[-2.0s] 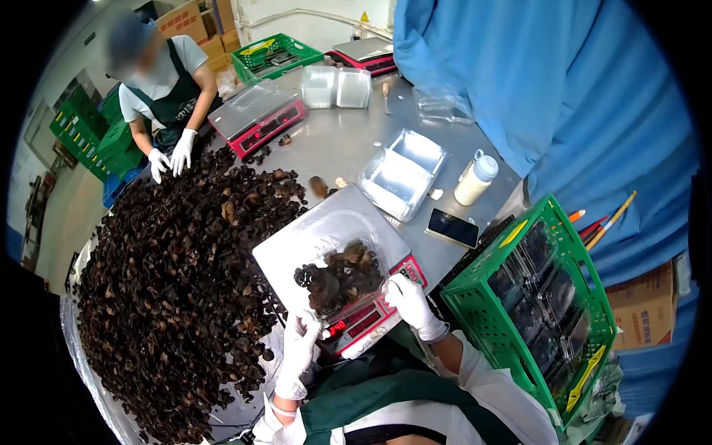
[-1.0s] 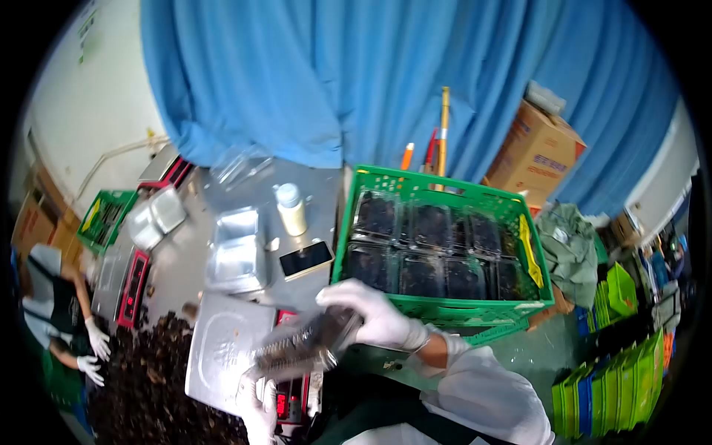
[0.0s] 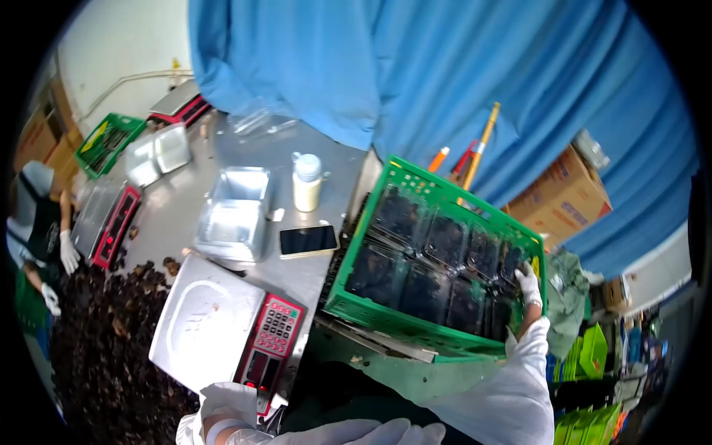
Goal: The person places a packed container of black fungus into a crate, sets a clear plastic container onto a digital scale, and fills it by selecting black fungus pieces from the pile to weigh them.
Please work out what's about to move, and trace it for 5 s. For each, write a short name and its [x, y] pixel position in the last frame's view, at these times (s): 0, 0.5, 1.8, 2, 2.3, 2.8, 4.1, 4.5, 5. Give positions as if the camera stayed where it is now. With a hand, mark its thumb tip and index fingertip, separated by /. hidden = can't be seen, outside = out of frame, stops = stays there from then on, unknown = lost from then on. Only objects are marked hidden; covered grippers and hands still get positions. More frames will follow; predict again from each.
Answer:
left hand: [387, 430]/[415, 427] [277, 395]/[273, 372] outside outside outside outside outside outside outside
right hand: [513, 270]/[521, 261] [268, 213]/[269, 205] outside/[210, 444] outside outside outside [210, 429]/[208, 426] outside outside

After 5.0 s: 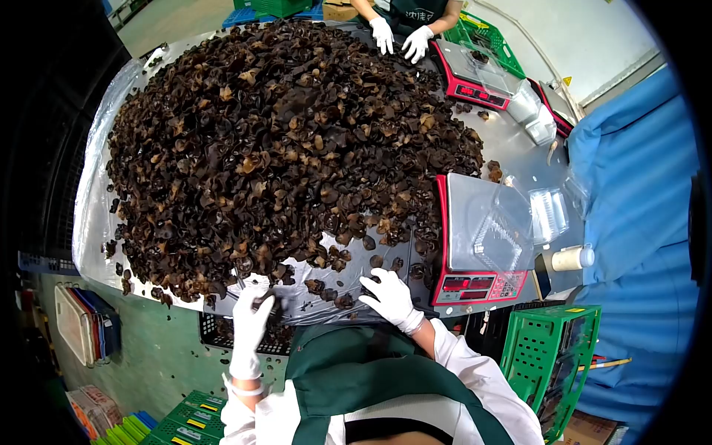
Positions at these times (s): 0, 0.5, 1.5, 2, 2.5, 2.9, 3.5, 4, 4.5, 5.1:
handful of black fungus: hidden [332, 297] [432, 277] [504, 244] stops
left hand: [271, 300]/[266, 297] [314, 300]/[316, 286] [390, 297]/[385, 272] [291, 321]/[287, 315] [324, 185]/[317, 157] [340, 183]/[335, 146] [332, 233]/[328, 205] [335, 305]/[339, 291] [318, 299]/[316, 286] [371, 310]/[372, 286]
right hand: [363, 298]/[365, 278] [347, 306]/[341, 295] [453, 261]/[439, 255] [513, 246]/[523, 230] [379, 169]/[402, 134] [356, 188]/[366, 144] [352, 240]/[344, 202] [386, 296]/[374, 283] [368, 312]/[358, 292] [392, 273]/[391, 253]

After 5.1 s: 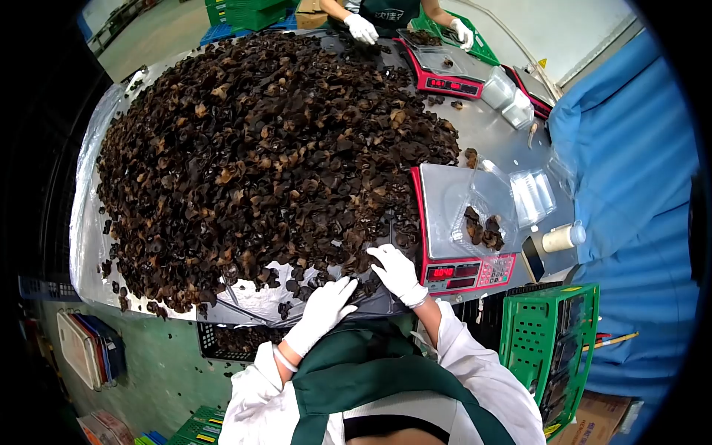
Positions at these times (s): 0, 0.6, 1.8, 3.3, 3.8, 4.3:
handful of black fungus: hidden [346, 283] [396, 255] hidden hidden hidden
left hand: [355, 306]/[354, 282] [332, 281]/[336, 275] [377, 266]/[378, 246] [295, 313]/[280, 297] [313, 305]/[295, 276] [303, 310]/[300, 297]
right hand: [373, 268]/[370, 248] [368, 290]/[370, 275] [405, 243]/[389, 235] [324, 263]/[315, 248] [358, 269]/[351, 256] [367, 271]/[357, 256]

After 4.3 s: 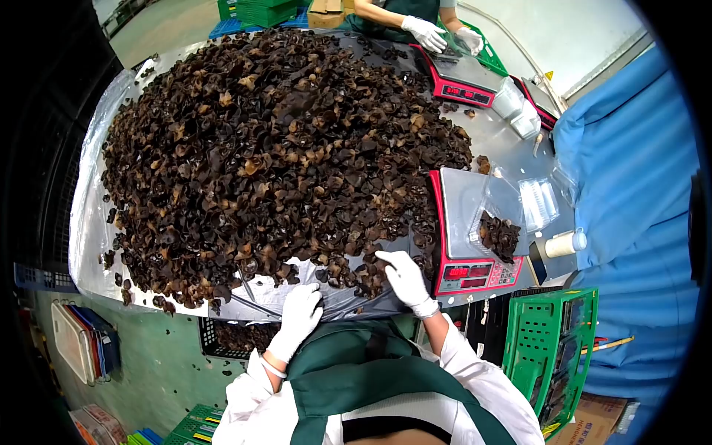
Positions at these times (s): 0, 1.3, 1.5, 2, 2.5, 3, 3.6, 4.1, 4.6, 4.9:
handful of black fungus: hidden [351, 270] [381, 263] [413, 247] [525, 231] [528, 230] [515, 228] [520, 235] hidden hidden
left hand: [322, 307]/[320, 293] [342, 280]/[340, 263] [334, 273]/[334, 265] [350, 282]/[347, 267] [484, 216]/[481, 209] [529, 252]/[529, 237] [514, 242]/[511, 236] [454, 230]/[448, 227] [227, 351]/[219, 351] [315, 294]/[311, 289]
right hand: [389, 268]/[381, 254] [355, 274]/[354, 264] [386, 250]/[376, 247] [426, 234]/[411, 222] [536, 225]/[525, 209] [543, 229]/[534, 212] [533, 226]/[525, 210] [550, 228]/[534, 216] [499, 264]/[504, 249] [508, 241]/[510, 237]

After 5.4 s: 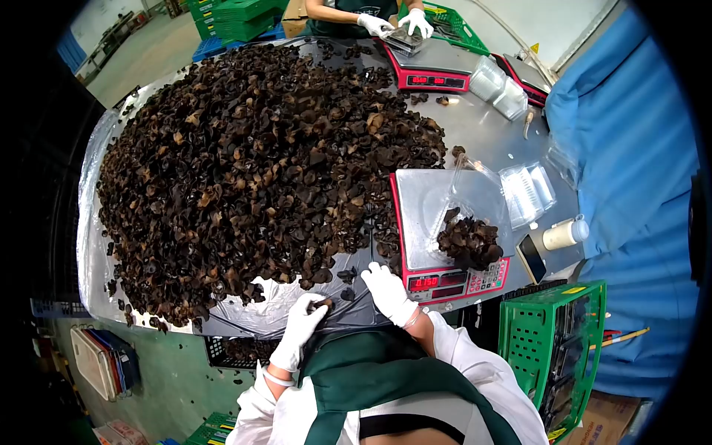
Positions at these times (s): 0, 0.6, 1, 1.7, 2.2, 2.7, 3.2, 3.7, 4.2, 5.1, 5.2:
handful of black fungus: hidden hidden hidden [373, 271] [373, 276] [361, 271] [349, 266] [339, 261] [412, 267] hidden hidden
left hand: [326, 309]/[324, 301] [297, 304]/[301, 299] [315, 298]/[314, 289] [358, 274]/[354, 252] [371, 288]/[366, 260] [246, 353]/[235, 342] [272, 263]/[267, 254] [305, 245]/[310, 234] [363, 245]/[369, 244] [471, 252]/[474, 222] [463, 267]/[476, 224]
right hand: [371, 283]/[368, 277] [350, 245]/[348, 233] [345, 259]/[346, 237] [381, 263]/[360, 256] [379, 279]/[369, 265] [331, 252]/[324, 238] [314, 234]/[312, 228] [339, 254]/[331, 252] [415, 259]/[400, 249] [519, 244]/[520, 233] unknown

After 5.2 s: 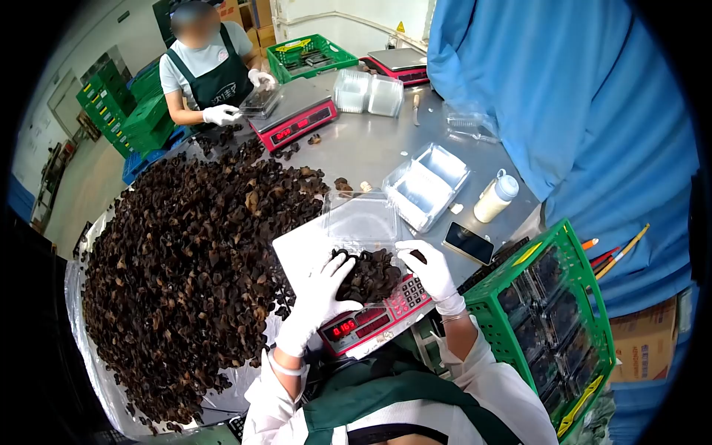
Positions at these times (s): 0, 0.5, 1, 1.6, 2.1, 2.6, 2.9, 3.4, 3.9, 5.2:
clear plastic clamshell container: [365, 256] [357, 253] [355, 255] [357, 272] [352, 280] [383, 319] [574, 292] hidden hidden hidden
clear plastic clamshell container: [426, 187] [426, 187] [426, 187] [426, 187] [426, 187] [426, 187] [426, 187] [426, 187] [427, 186] [299, 282]
piece of black fungus: hidden hidden hidden hidden hidden hidden [382, 292] [370, 301] [357, 311] [295, 292]
left hand: [358, 306]/[351, 261] [308, 292]/[292, 266] [304, 296]/[300, 281] [311, 297]/[316, 289] [316, 316]/[313, 310] [350, 309]/[341, 286] [384, 300]/[389, 278] [443, 307]/[446, 293] [326, 307]/[356, 294] [255, 374]/[241, 365]

